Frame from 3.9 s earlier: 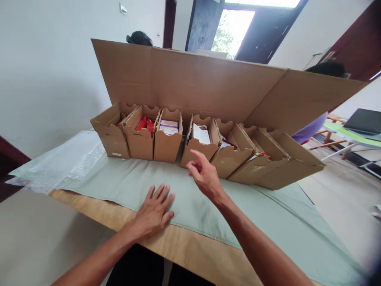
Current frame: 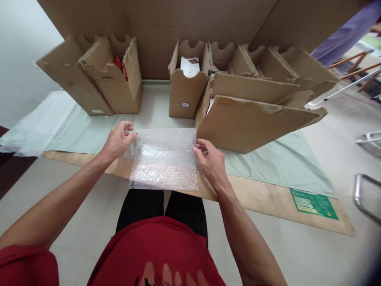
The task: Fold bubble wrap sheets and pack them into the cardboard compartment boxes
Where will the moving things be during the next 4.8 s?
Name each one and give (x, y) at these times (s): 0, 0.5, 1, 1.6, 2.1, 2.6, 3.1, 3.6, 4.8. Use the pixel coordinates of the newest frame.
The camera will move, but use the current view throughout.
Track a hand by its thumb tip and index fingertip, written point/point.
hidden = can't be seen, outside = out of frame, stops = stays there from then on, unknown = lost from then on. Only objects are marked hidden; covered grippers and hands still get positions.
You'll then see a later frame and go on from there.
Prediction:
bubble wrap sheet: (165, 159) (166, 164) (167, 164) (170, 164) (168, 160) (165, 161) (168, 161) (170, 164) (236, 107)
left hand: (135, 134)/(134, 129) (146, 189)/(158, 173) (139, 167)/(139, 169) (146, 152)/(143, 155) (163, 166)/(170, 152) (172, 185)/(177, 164) (147, 149)/(151, 140) (155, 143)/(156, 141) (224, 97)/(225, 97)
right hand: (195, 148)/(195, 142) (189, 188)/(184, 185) (190, 184)/(190, 173) (195, 166)/(196, 157) (194, 164)/(196, 154) (182, 167)/(171, 157) (191, 158)/(190, 149) (212, 167)/(210, 155) (281, 109)/(274, 107)

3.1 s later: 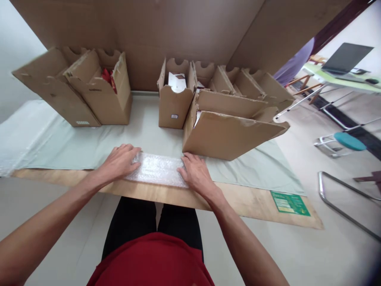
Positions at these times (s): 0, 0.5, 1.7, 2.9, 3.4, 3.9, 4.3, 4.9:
cardboard box with white and purple packs: (231, 127) (231, 127) (231, 127) (236, 141) (200, 146) (123, 129) (126, 126) (128, 123)
bubble wrap sheet: (158, 169) (161, 173) (219, 117) (121, 123) stops
left hand: (137, 159)/(141, 149) (146, 154)/(146, 151) (209, 108)/(210, 109) (210, 155)/(197, 141) (173, 169)/(160, 153) (136, 175)/(103, 157) (138, 164)/(90, 145) (147, 160)/(101, 147)
right hand: (182, 166)/(180, 157) (202, 176)/(200, 164) (256, 120)/(251, 119) (253, 158)/(250, 149) (219, 161)/(218, 150) (155, 123)/(159, 101) (154, 156)/(155, 131) (149, 167)/(151, 138)

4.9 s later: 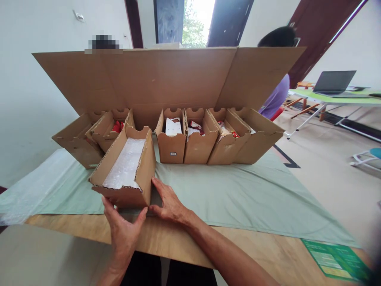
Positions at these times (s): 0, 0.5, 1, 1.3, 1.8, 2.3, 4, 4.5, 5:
cardboard box with white and purple packs: (128, 169) (133, 164) (139, 148) (146, 137) stops
cardboard box with red snack packets: (112, 129) (112, 129) (112, 129) (112, 129) (112, 129) (110, 137) (223, 168) stops
bubble wrap sheet: hidden hidden hidden hidden hidden hidden hidden (29, 180) (104, 223)
left hand: (145, 204)/(103, 193) (146, 205)/(110, 189) (147, 173)/(117, 158) (151, 158)/(128, 144) (137, 207)/(139, 194) (120, 199)/(120, 190) (141, 196)/(141, 179) (41, 185)/(45, 185) (125, 196)/(127, 203)
right hand: (148, 211)/(150, 178) (148, 212)/(152, 177) (142, 222)/(143, 200) (144, 222)/(142, 205) (149, 195)/(143, 186) (116, 140)/(113, 141) unknown

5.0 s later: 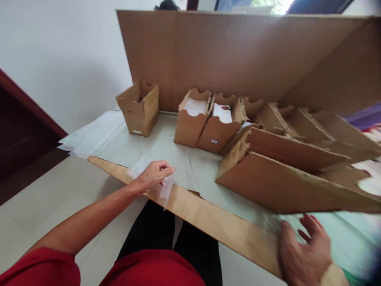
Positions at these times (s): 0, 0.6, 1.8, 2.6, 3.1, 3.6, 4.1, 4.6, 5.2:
bubble wrap sheet: (152, 181) (187, 197) (191, 218) (220, 219) (222, 216) (224, 217) (223, 229) (190, 199) (182, 175)
left hand: (172, 166)/(170, 173) (173, 189)/(176, 178) (184, 191)/(182, 195) (166, 179)/(172, 173) (188, 208)/(195, 205) (201, 220)/(206, 204) (203, 208)/(203, 200) (178, 173)/(174, 174) (175, 174)/(180, 161)
right hand: (286, 222)/(308, 215) (251, 216)/(264, 200) (220, 219)/(214, 206) (253, 223)/(256, 210) (253, 245)/(244, 237) (252, 244)/(243, 234) (261, 235)/(252, 238) (224, 194)/(224, 179) (192, 181)/(193, 168)

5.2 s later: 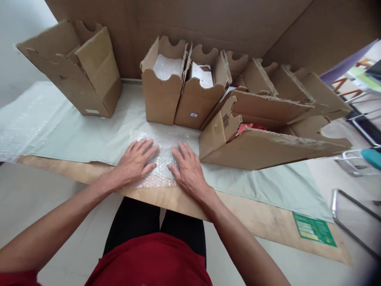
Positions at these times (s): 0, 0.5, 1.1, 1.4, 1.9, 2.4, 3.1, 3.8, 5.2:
bubble wrap sheet: (160, 159) (158, 160) (169, 174) (164, 167) (165, 167) (170, 181) (175, 176) (178, 168) (175, 179)
left hand: (151, 159)/(155, 142) (150, 189)/(153, 167) (136, 175)/(135, 178) (134, 168)/(132, 172) (131, 167)/(129, 157) (135, 164)/(143, 153) (164, 200)/(173, 197) (162, 176)/(163, 162) (163, 182)/(158, 166)
right hand: (172, 163)/(172, 148) (183, 183)/(178, 176) (195, 207)/(195, 171) (197, 174)/(195, 174) (194, 171)/(196, 160) (197, 190)/(197, 167) (190, 206)/(206, 175) (188, 180)/(195, 159) (177, 179)/(177, 176)

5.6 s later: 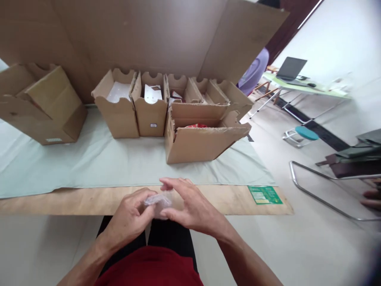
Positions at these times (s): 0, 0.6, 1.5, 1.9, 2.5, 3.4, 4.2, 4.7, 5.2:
cardboard box with red snack packets: (204, 135) (207, 138) (203, 136) (208, 136) (196, 171) (146, 154) (114, 158) (92, 147) (79, 120)
bubble wrap sheet: (158, 203) (264, 96) (215, 131) (221, 131) (221, 131) (221, 131) (221, 131) (221, 131) hidden
left hand: (153, 201)/(160, 203) (193, 143)/(200, 141) (193, 149)/(201, 145) (179, 150)/(163, 129) (170, 185)/(162, 176) (124, 180)/(105, 164) (76, 180)/(69, 166) (73, 190)/(89, 174) (47, 137)/(66, 130)
right hand: (163, 208)/(158, 186) (279, 96)/(282, 99) (213, 130)/(216, 131) (248, 149)/(251, 139) (217, 184)/(218, 178) (169, 174)/(176, 157) (151, 200)/(148, 187) (105, 182)/(111, 157) unknown

